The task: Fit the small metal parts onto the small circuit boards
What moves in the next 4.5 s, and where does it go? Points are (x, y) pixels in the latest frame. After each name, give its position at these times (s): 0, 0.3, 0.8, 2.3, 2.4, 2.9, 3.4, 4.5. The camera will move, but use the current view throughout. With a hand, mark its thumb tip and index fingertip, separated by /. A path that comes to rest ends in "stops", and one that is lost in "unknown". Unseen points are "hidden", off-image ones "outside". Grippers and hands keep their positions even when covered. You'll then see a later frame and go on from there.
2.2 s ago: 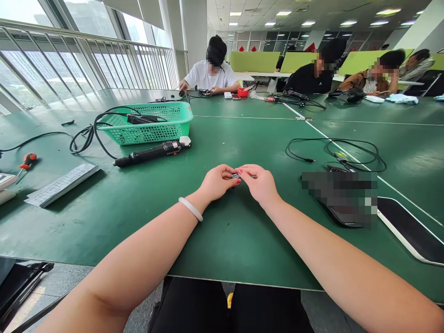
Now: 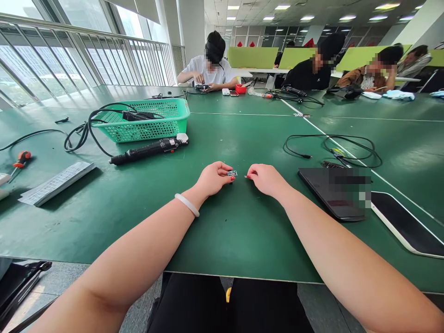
right hand: (250, 175)/(249, 180) (246, 172)/(243, 175) (234, 179)/(230, 182) (240, 172)/(235, 175) (240, 171)/(235, 175) (244, 168)/(237, 165) (241, 173)/(237, 170) (247, 176)/(245, 182)

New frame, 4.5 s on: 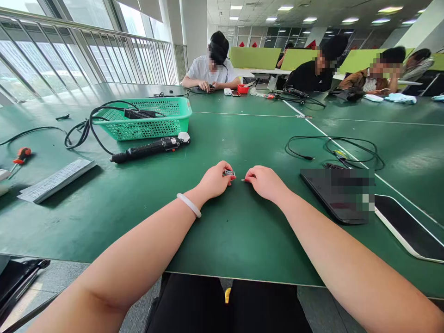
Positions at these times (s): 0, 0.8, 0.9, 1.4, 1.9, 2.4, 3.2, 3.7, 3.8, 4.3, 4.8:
small silver metal clip: (243, 180) (239, 171) (237, 172) hidden hidden hidden hidden hidden hidden hidden hidden
left hand: (231, 177)/(231, 174) (236, 177)/(237, 173) (235, 177)/(237, 173) (235, 176)/(237, 173) (235, 175)/(238, 172) (234, 174)/(236, 171) (238, 176)/(235, 172) (235, 173)/(235, 168) stops
right hand: (249, 177)/(247, 182) (243, 172)/(239, 176) (242, 172)/(237, 175) (242, 171)/(237, 174) (242, 171)/(237, 174) (247, 165)/(241, 165) (242, 174)/(236, 171) (240, 173)/(236, 170) stops

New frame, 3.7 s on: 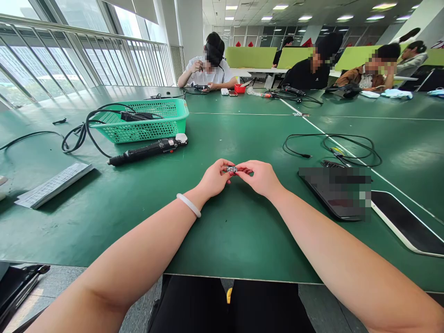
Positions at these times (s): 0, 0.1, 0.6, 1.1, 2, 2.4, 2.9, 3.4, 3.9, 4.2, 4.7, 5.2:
small blue circuit board: (230, 169) (230, 169) (230, 168) (231, 167) (232, 169) (187, 178) (129, 190) (132, 192) (172, 183) (194, 178) (229, 170) (234, 173)
left hand: (233, 173)/(233, 168) (233, 173)/(233, 167) (232, 171)/(233, 166) (233, 170)/(233, 165) (232, 166)/(235, 164) (183, 176)/(184, 171) (130, 194)/(127, 189) (130, 191)/(132, 185) (203, 170)/(205, 171) (235, 162)/(240, 161) (226, 167)/(232, 164) (233, 171)/(241, 169)
right hand: (238, 172)/(234, 170) (238, 172)/(234, 170) (237, 170)/(233, 169) (237, 169)/(233, 167) (233, 171)/(233, 172) (235, 172)/(234, 167) (238, 169)/(235, 166) (239, 170)/(235, 167) (239, 171)/(235, 168) (248, 175)/(241, 175) (248, 182)/(244, 180) (241, 167)/(239, 162)

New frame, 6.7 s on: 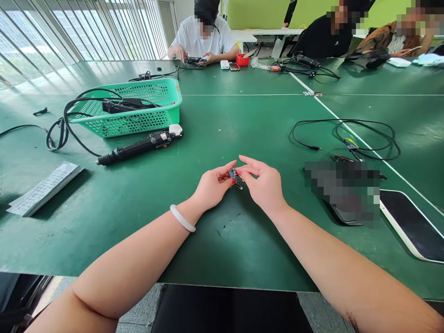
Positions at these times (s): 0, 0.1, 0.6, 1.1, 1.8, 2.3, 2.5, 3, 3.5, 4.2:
left hand: (234, 182)/(236, 162) (234, 182)/(235, 162) (236, 182)/(236, 162) (236, 177)/(237, 161) (228, 173)/(228, 168) (235, 177)/(230, 170) stops
right hand: (242, 170)/(238, 157) (242, 170)/(238, 157) (241, 170)/(237, 157) (243, 169)/(238, 157) (246, 169)/(241, 173) (242, 169)/(236, 171) (241, 170)/(236, 171) (238, 173)/(232, 171) (241, 171)/(232, 169) (238, 174)/(232, 174)

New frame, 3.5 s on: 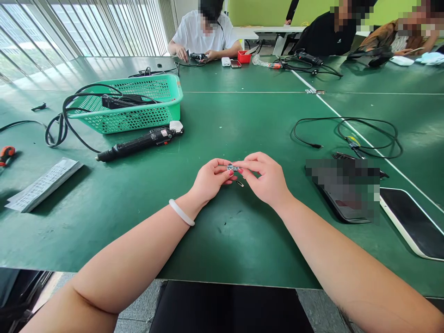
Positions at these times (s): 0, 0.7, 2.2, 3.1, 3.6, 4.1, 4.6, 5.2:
right hand: (242, 168)/(233, 166) (239, 171)/(232, 170) (245, 168)/(240, 171) (242, 171)/(234, 172) (241, 171)/(231, 168) (241, 185)/(237, 185) (241, 181)/(237, 186) (245, 166)/(241, 171)

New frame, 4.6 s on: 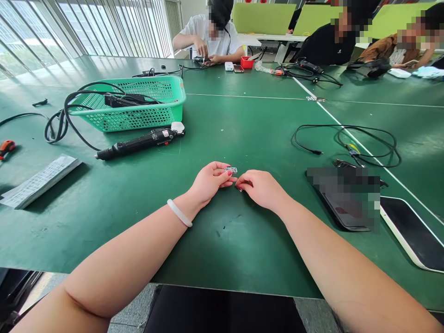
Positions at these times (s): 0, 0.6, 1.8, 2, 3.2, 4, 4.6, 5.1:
right hand: (242, 185)/(238, 190) (247, 170)/(243, 175) (242, 170)/(238, 173) (241, 170)/(238, 173) (239, 170)/(239, 172) (243, 176)/(242, 170) (238, 182)/(235, 185) (237, 179)/(236, 185)

